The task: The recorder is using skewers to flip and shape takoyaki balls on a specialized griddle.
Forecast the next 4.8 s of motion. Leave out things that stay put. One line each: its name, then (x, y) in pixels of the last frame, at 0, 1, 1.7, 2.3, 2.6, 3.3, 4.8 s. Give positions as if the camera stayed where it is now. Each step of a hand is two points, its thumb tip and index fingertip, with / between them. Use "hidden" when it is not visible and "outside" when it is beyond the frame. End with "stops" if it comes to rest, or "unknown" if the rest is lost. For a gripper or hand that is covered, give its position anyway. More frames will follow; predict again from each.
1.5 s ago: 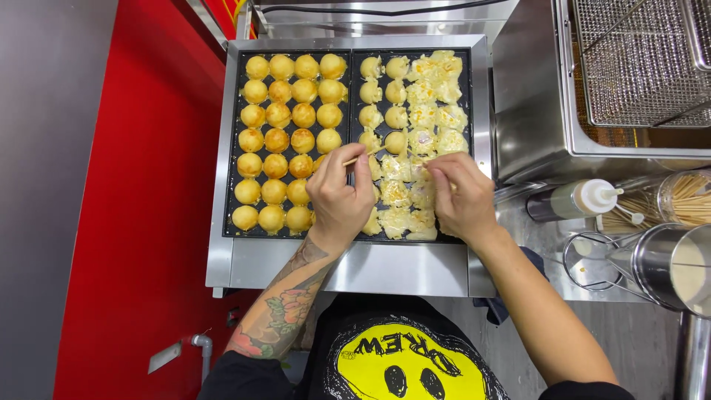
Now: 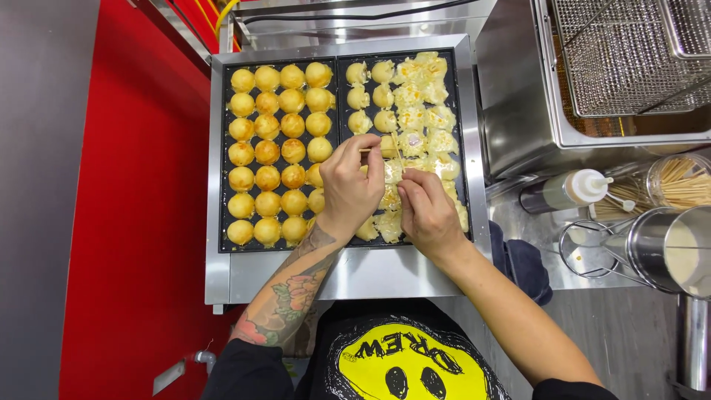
wooden skewer: (375, 149) (370, 137) (339, 184) (358, 179) (359, 197) (337, 217) (344, 216)
wooden skewer: (401, 162) (413, 179) (417, 190) (454, 174) (448, 171) (419, 212) (444, 220)
left hand: (375, 146)/(376, 141) (373, 135)/(374, 129) (336, 181)/(335, 178) (358, 179)/(357, 173) (362, 190)/(361, 184) (342, 213)/(342, 207) (341, 221)/(339, 214)
right hand: (402, 187)/(404, 181) (417, 191)/(417, 188) (436, 180)/(431, 185) (479, 163)/(463, 173) (468, 157)/(454, 166) (438, 221)/(435, 219) (462, 222)/(453, 223)

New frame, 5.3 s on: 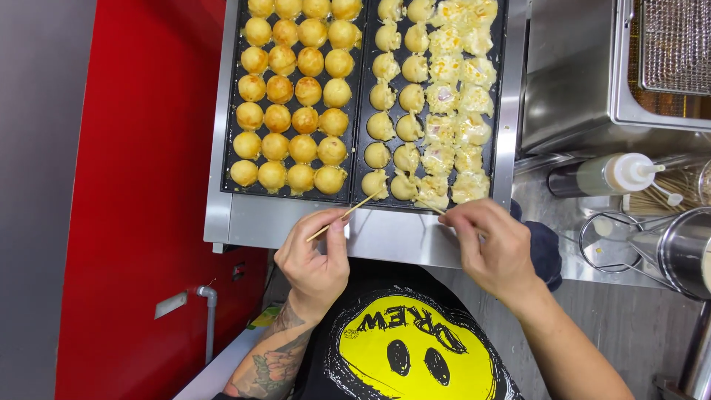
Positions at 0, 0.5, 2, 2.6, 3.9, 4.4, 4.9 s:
wooden skewer: (344, 214) (375, 199) (398, 205) (379, 212) (331, 206) (334, 214) (345, 209)
wooden skewer: (438, 210) (449, 211) (433, 225) (436, 221) (386, 211) (369, 222) (381, 224)
pale takoyaki ball: (404, 187) (407, 186) (422, 189) (415, 192) (369, 204) stops
pale takoyaki ball: (375, 184) (375, 184) (375, 184) (375, 184) (358, 191) stops
left hand: (339, 217)/(336, 210) (367, 211)/(366, 203) (390, 218)/(393, 210) (373, 213)/(373, 207) (327, 207)/(326, 202) (322, 221)/(322, 216) (336, 217)/(336, 211)
right hand: (455, 218)/(452, 217) (479, 241)/(477, 239) (442, 258)/(446, 255) (462, 253)/(461, 250) (405, 244)/(403, 240) (375, 256)/(375, 252) (380, 264)/(382, 257)

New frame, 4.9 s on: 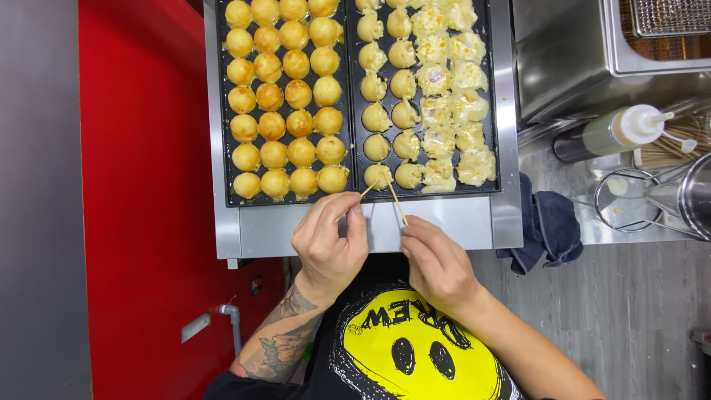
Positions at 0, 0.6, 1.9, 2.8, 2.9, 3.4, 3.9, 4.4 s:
wooden skewer: (362, 194) (351, 199) outside outside outside outside outside outside
wooden skewer: (399, 207) (390, 217) (438, 4) outside outside outside outside (426, 30)
pale takoyaki ball: (378, 177) (373, 180) (361, 188) stops
left hand: (354, 205)/(354, 197) (348, 199)/(346, 194) outside outside outside outside outside outside
right hand: (404, 247)/(405, 239) (401, 261)/(399, 254) outside/(453, 5) outside outside outside (460, 6)/(458, 3) (425, 51)/(426, 44)

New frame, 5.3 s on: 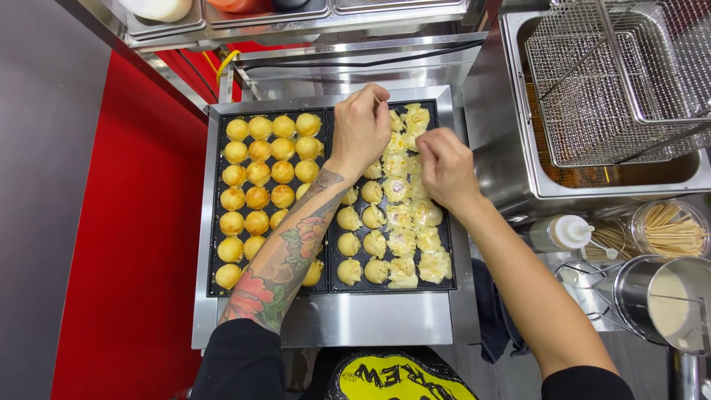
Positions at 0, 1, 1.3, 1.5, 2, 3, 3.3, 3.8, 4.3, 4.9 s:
wooden skewer: (381, 102) (401, 89) (378, 100) (376, 114) (390, 121) (394, 122) (391, 129) (396, 131) (413, 130) (363, 126)
wooden skewer: (413, 138) (460, 115) (453, 138) (445, 146) (455, 142) (456, 136) (453, 142) (460, 144) (456, 145) (435, 153)
left hand: (383, 99)/(384, 98) (403, 88)/(406, 86) (385, 95)/(386, 92) (383, 111)/(384, 109) (391, 119)/(393, 115) (397, 118)/(400, 113) (394, 122)/(397, 119) (401, 126)/(401, 120) (420, 126)/(421, 121) (367, 119)/(368, 117)
right hand: (422, 143)/(419, 143) (479, 109)/(468, 117) (475, 137)/(465, 142) (464, 146)/(460, 151) (484, 126)/(466, 141) (475, 131)/(466, 140) (483, 145)/(472, 150) (481, 149)/(472, 152) (477, 161)/(472, 161) (447, 163)/(445, 163)

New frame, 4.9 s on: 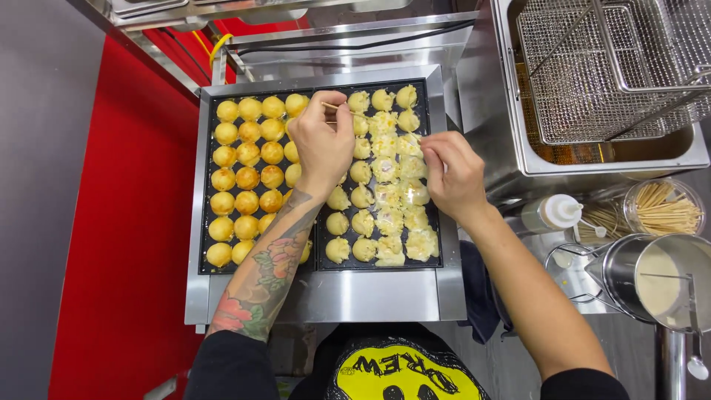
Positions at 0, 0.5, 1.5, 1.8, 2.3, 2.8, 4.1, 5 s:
wooden skewer: (340, 109) (333, 114) (355, 108) (327, 131) (340, 141) (357, 139) (365, 159) (370, 166)
wooden skewer: (416, 137) (418, 127) (412, 138) (413, 150) (427, 155) (416, 155) (435, 187) (411, 193)
left hand: (344, 101)/(345, 99) (335, 108)/(336, 105) (352, 102)/(354, 97) (334, 127)/(335, 122) (343, 134)/(343, 130) (360, 132)/(362, 126) (362, 153)/(364, 146) (373, 165)/(374, 159)
right hand: (428, 147)/(425, 147) (440, 110)/(425, 123) (436, 138)/(428, 142) (434, 148)/(428, 153) (444, 138)/(432, 151) (436, 147)/(426, 153) (443, 178)/(434, 185) (419, 197)/(417, 195)

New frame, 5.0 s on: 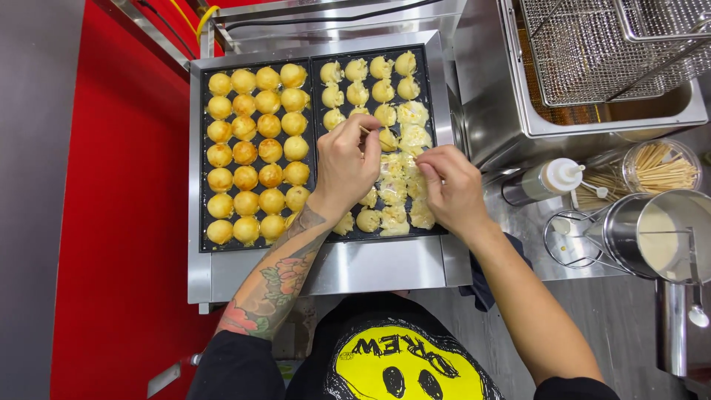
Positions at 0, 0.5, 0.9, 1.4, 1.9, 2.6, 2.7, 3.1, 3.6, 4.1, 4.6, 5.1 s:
wooden skewer: (371, 130) (385, 123) (365, 130) (343, 168) (378, 149) (358, 167) (352, 171) (332, 195) (374, 195) (366, 209) (352, 215) (352, 235)
wooden skewer: (413, 159) (405, 158) (428, 174) (434, 173) (459, 180) (449, 180) (449, 183) (427, 199) (456, 203) (437, 205) (431, 226) (449, 214)
left hand: (374, 129)/(375, 123) (386, 118)/(388, 114) (371, 130)/(374, 126) (341, 164)/(342, 160) (378, 149)/(380, 140) (363, 166)/(363, 158) (359, 166)/(358, 160) (336, 190)/(335, 184) (372, 197)/(373, 190) (362, 204)/(363, 198) (344, 216)/(342, 210) (350, 234)/(348, 227)
right hand: (422, 163)/(420, 161) (409, 192)/(409, 184) (450, 183)/(445, 183) (452, 158)/(440, 172) (469, 171)/(455, 176) (450, 171)/(441, 179) (458, 176)/(447, 182) (449, 199)/(447, 201) (482, 191)/(463, 200) (474, 221)/(466, 222) (456, 240)/(456, 241) (469, 196)/(457, 211)

